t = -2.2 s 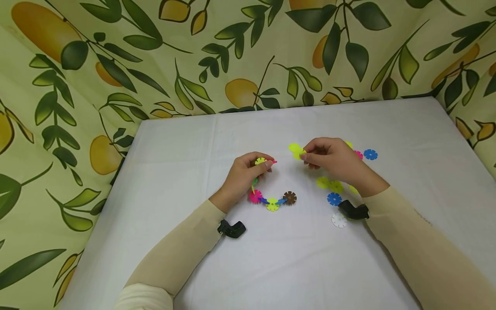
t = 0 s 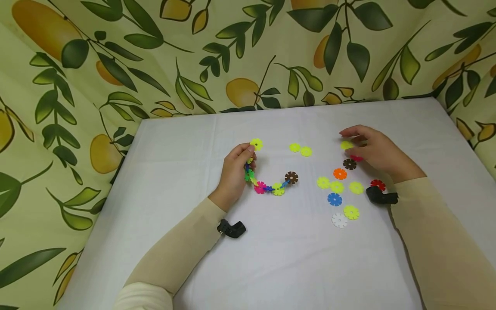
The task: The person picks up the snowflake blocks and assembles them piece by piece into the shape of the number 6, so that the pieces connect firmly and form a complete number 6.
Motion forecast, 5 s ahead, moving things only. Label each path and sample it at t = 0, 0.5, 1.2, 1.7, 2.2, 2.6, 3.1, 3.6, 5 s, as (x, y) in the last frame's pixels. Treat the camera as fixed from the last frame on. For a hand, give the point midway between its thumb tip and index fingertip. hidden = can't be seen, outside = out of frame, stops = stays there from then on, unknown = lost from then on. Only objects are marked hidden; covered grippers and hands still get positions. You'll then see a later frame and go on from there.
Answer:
chain of multicolored snowflake blocks: (261, 187) (262, 187) (265, 189) (268, 189) (272, 186) (271, 185) (265, 188) (266, 190) (270, 193)
yellow snowflake block: (257, 145) (262, 148) (266, 150) (272, 154) (277, 158) (275, 159) (252, 152) (254, 154) (264, 157)
yellow snowflake block: (346, 146) (350, 156) (328, 150) (294, 157) (287, 160) (285, 161) (264, 148) (264, 152) (276, 157)
yellow snowflake block: (306, 152) (306, 152) (306, 152) (306, 152) (306, 152) (306, 152) (306, 152) (309, 156) (292, 158)
left hand: (258, 148) (262, 149) (267, 152) (271, 154) (275, 158) (275, 160) (266, 149) (268, 153) (279, 159)
right hand: (346, 141) (346, 143) (328, 145) (303, 157) (296, 159) (293, 162) (321, 139) (314, 156) (300, 157)

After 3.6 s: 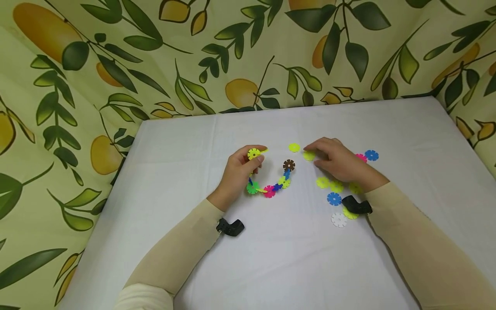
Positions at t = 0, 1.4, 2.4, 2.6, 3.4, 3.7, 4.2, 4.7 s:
yellow snowflake block: (253, 154) (264, 157) (263, 161) (263, 162) (254, 163) (252, 164) hidden hidden
yellow snowflake block: (263, 152) (274, 157) (274, 162) (274, 163) (261, 158) hidden hidden hidden
yellow snowflake block: (308, 156) (291, 157) (285, 162) (284, 163) (268, 155) (263, 154) (265, 154) (267, 155)
left hand: (267, 153) (278, 159) (279, 161) (280, 163) (263, 151) (262, 151) (264, 152) (266, 153)
right hand: (313, 156) (299, 157) (295, 163) (294, 165) (308, 143) (301, 150) (297, 158) (299, 162)

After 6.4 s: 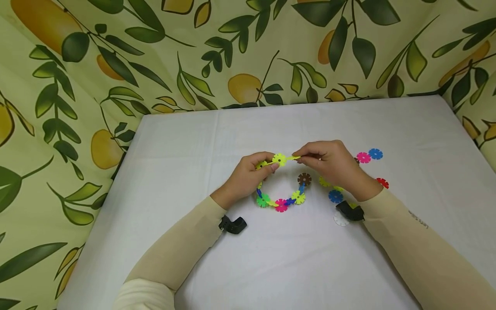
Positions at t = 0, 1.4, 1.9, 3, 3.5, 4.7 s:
yellow snowflake block: (279, 159) (275, 163) (267, 165) (270, 167) stops
yellow snowflake block: (294, 158) (283, 159) (273, 159) (278, 164) stops
pink snowflake block: (363, 158) (363, 158) (363, 158) (297, 159) (288, 161) (311, 156)
left hand: (282, 165) (276, 165) (275, 160) (281, 165) (278, 159) (272, 164)
right hand: (299, 160) (314, 145) (360, 150) (307, 156) (297, 161) (315, 154)

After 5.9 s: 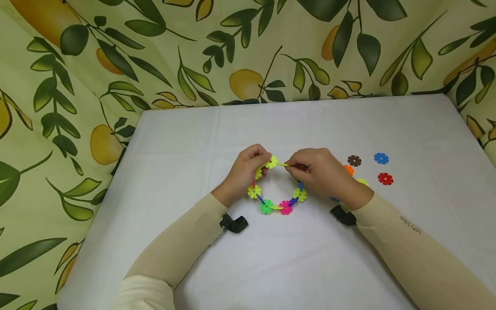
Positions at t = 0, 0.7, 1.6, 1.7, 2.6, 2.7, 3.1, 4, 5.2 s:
pink snowflake block: hidden (314, 152) (314, 152) (314, 154) (293, 163) (292, 162) (291, 162) (287, 164) (287, 164)
left hand: (271, 159) (272, 160) (275, 159) (275, 159) (282, 159) (282, 158) (276, 152) (269, 160) (274, 162)
right hand: (291, 170) (289, 170) (324, 153) (320, 156) (300, 164) (299, 165) stops

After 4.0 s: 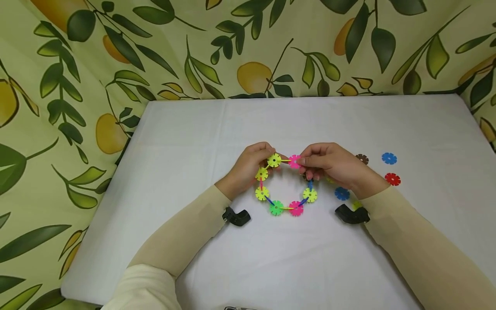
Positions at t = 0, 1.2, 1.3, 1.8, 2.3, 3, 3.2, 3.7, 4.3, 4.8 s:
yellow snowflake block: (262, 174) (262, 175) (263, 176) (262, 175) (264, 178) (255, 181) stops
yellow snowflake block: (274, 160) (275, 163) (274, 164) (274, 162) (276, 163) (264, 167) stops
yellow snowflake block: (284, 161) (285, 161) (285, 162) (285, 162) (287, 164) (278, 163) (276, 162) (271, 162) hidden hidden
pink snowflake block: (295, 161) (295, 161) (295, 162) (295, 162) (295, 164) (279, 158) stops
blue snowflake block: (389, 158) (389, 158) (389, 158) (389, 158) (389, 158) hidden hidden hidden (392, 159) (378, 144)
left hand: (276, 156) (281, 158) (284, 159) (284, 160) (287, 162) (280, 157) stops
right hand: (302, 163) (303, 163) (302, 163) (302, 164) (302, 165) (358, 154) (364, 156) (367, 152) (391, 157) (380, 148)

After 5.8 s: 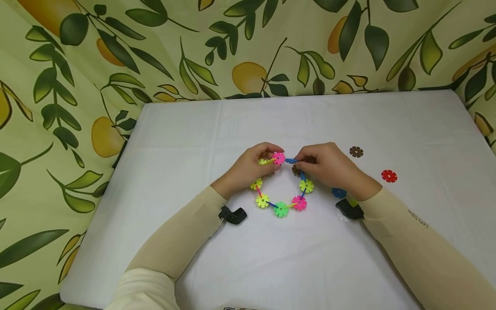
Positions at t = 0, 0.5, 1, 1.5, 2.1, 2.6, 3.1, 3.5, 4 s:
right hand: (299, 167) (298, 166) (295, 165) (301, 156) stops

